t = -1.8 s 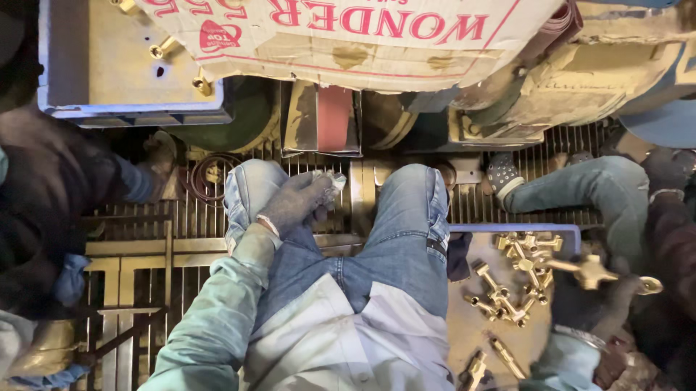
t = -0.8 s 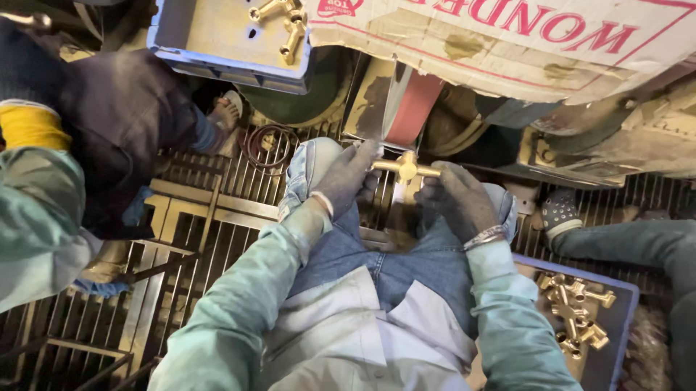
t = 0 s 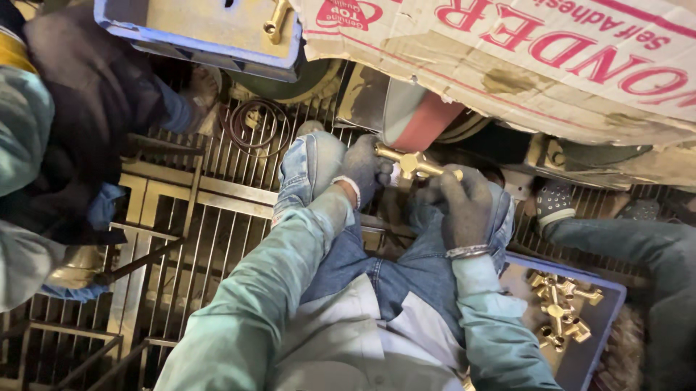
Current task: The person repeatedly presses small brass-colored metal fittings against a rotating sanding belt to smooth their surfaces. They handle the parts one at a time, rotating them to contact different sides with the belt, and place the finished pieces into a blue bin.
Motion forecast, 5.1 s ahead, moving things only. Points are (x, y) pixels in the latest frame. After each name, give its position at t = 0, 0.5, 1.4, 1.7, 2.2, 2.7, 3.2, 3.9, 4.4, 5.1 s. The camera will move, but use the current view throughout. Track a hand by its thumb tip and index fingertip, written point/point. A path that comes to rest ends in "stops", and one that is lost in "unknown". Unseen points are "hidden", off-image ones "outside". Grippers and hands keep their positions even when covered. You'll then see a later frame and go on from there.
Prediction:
brass cross-shaped fitting: (410, 164) (411, 165) (383, 152) (381, 154) (378, 152) (373, 172) (408, 165) (407, 157) (405, 154) (428, 173)
left hand: (373, 132)/(390, 142) (418, 148)/(411, 129) (343, 143)/(349, 144) (348, 149)/(346, 150) (371, 159)/(351, 149) (353, 174)/(337, 160) (370, 129)/(386, 141) (364, 119)/(376, 136) (366, 113)/(379, 141) (387, 161)/(380, 143)
right hand: (448, 178)/(446, 172) (412, 167)/(428, 165) (427, 155)/(416, 153) (426, 147)/(405, 146) (366, 168)/(372, 168) (408, 167)/(387, 163) (446, 178)/(439, 171) (444, 149)/(435, 151) (430, 151)/(429, 140) (465, 169)/(453, 163)

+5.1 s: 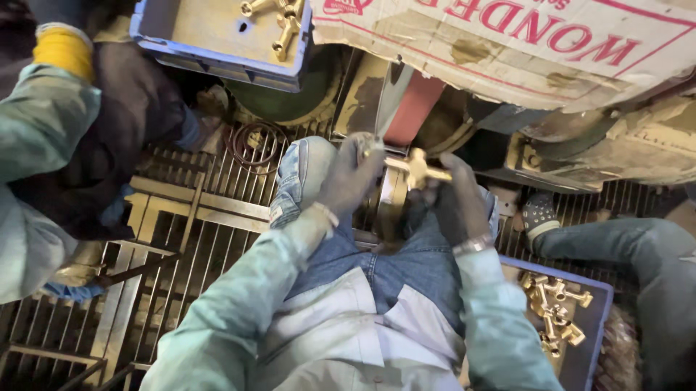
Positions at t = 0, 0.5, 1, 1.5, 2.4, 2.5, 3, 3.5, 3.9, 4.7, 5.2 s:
brass cross-shaped fitting: (416, 168) (375, 161) (374, 154) (369, 151) (371, 148) (371, 147) (400, 206) (406, 163) (398, 161) (397, 161) (412, 159)
left hand: (379, 154)/(373, 142) (341, 155)/(341, 156) (345, 143)/(341, 145) (342, 130)/(340, 144) (340, 126)/(344, 138) (335, 124)/(342, 140) (363, 161)/(363, 167) (369, 133)/(380, 153) (361, 127)/(375, 142) (362, 125)/(373, 152) (375, 145)/(373, 138)
right hand: (450, 166)/(439, 162) (417, 156)/(398, 162) (405, 139)/(386, 148) (404, 146)/(390, 155) (411, 150)/(398, 144) (414, 151)/(400, 153) (379, 231)/(382, 222) (444, 164)/(433, 161) (431, 164)/(424, 161) (419, 169)/(415, 149) (453, 158)/(435, 156)

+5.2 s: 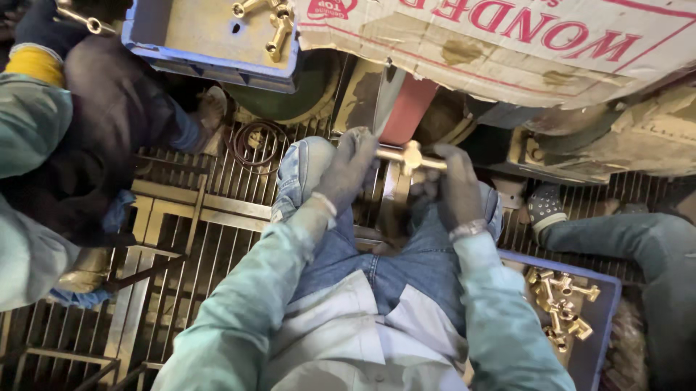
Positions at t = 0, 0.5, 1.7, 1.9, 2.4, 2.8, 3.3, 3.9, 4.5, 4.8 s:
brass cross-shaped fitting: (411, 157) (372, 159) (367, 147) (367, 146) (408, 194) (406, 168) (394, 168) (402, 161) (414, 181) (406, 218)
left hand: (373, 145)/(371, 137) (338, 154)/(340, 150) (336, 124)/(335, 145) (337, 124)/(341, 139) (361, 188)/(367, 168) (399, 180)/(398, 158) (392, 161)/(391, 160) (391, 163)/(389, 161) (395, 175)/(397, 167) (377, 163)/(378, 175)
right hand: (453, 155)/(435, 153) (416, 150)/(396, 162) (407, 139)/(395, 159) (407, 137)/(398, 159) (391, 209)/(402, 181) (401, 181)/(413, 150) (399, 165)/(401, 150) (408, 149)/(397, 163) (427, 169)/(404, 172) (425, 203)/(394, 198)

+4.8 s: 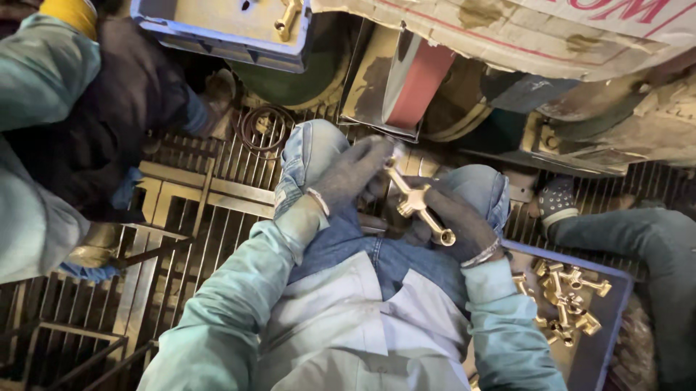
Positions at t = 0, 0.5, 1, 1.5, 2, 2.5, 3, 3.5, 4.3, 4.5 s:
brass cross-shaped fitting: (413, 201) (400, 147) (396, 142) (393, 142) (388, 140) (397, 148) (317, 93) outside stops
brass cross-shaped fitting: hidden hidden hidden hidden hidden hidden hidden (528, 303) (554, 259) (473, 197)
left hand: (385, 145)/(386, 159) (366, 116)/(375, 131) (364, 110)/(372, 129) (362, 113)/(368, 127) (355, 114)/(362, 131) (364, 112)/(368, 132) (272, 56)/(280, 71) (285, 55)/(300, 73) (393, 162)/(393, 178) (425, 181)/(415, 194)
right hand: (433, 186)/(402, 182) (426, 149)/(423, 154) (420, 144)/(418, 145) (418, 143)/(416, 144) (413, 144)/(412, 143) (420, 165)/(425, 158) (538, 238)/(567, 229) (511, 291)/(546, 295) (545, 256)/(549, 250) (470, 203)/(480, 189)

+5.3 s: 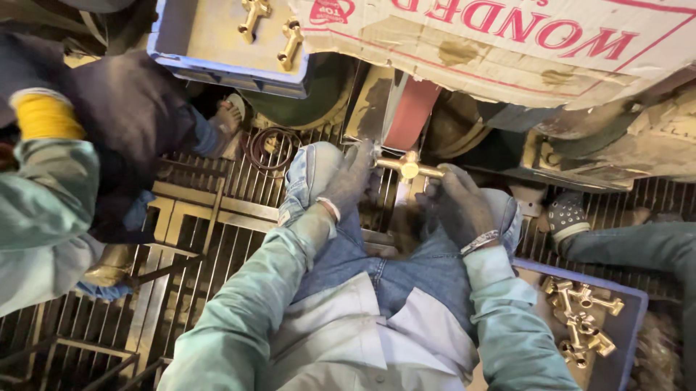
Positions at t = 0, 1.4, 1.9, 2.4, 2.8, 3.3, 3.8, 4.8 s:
brass cross-shaped fitting: (409, 168) (408, 169) (402, 174) (382, 158) (381, 158) (378, 157) (401, 175) (406, 167)
left hand: (370, 148)/(374, 145) (393, 143)/(407, 149) (364, 166)/(366, 172) (347, 150)/(349, 155) (354, 157)/(353, 155) (375, 158)/(359, 151) (356, 150)/(369, 166) (367, 134)/(378, 145)
right hand: (451, 175)/(441, 167) (407, 161)/(422, 164) (449, 180)/(439, 176) (424, 157)/(411, 161) (420, 149)/(398, 148) (371, 179)/(378, 179) (439, 174)/(427, 171) (433, 170)/(430, 166)

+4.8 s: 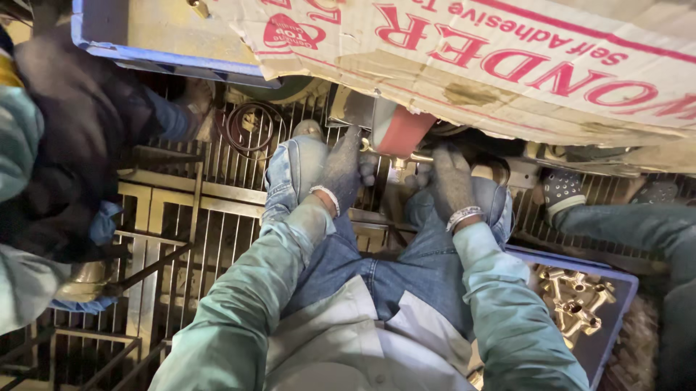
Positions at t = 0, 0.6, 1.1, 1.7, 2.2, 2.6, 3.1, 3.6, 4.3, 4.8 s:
brass cross-shaped fitting: (399, 159) (396, 154) (413, 165) (376, 167) (372, 154) (368, 150) (366, 143) (367, 144) (409, 213) (396, 195)
left hand: (355, 124)/(367, 133) (355, 116)/(371, 139) (374, 155)/(371, 143) (338, 166)/(334, 146) (339, 151)/(334, 149) (334, 139)/(335, 142) (334, 119)/(340, 134) (330, 120)/(341, 133) (367, 200)/(372, 173) (362, 170)/(360, 174)
right hand: (428, 161)/(425, 156) (431, 135)/(426, 123) (461, 156)/(441, 154) (420, 157)/(399, 164) (412, 134)/(387, 145) (406, 142)/(394, 148) (404, 147)/(394, 145) (407, 133)/(399, 146) (378, 237)/(389, 208) (446, 203)/(423, 199)

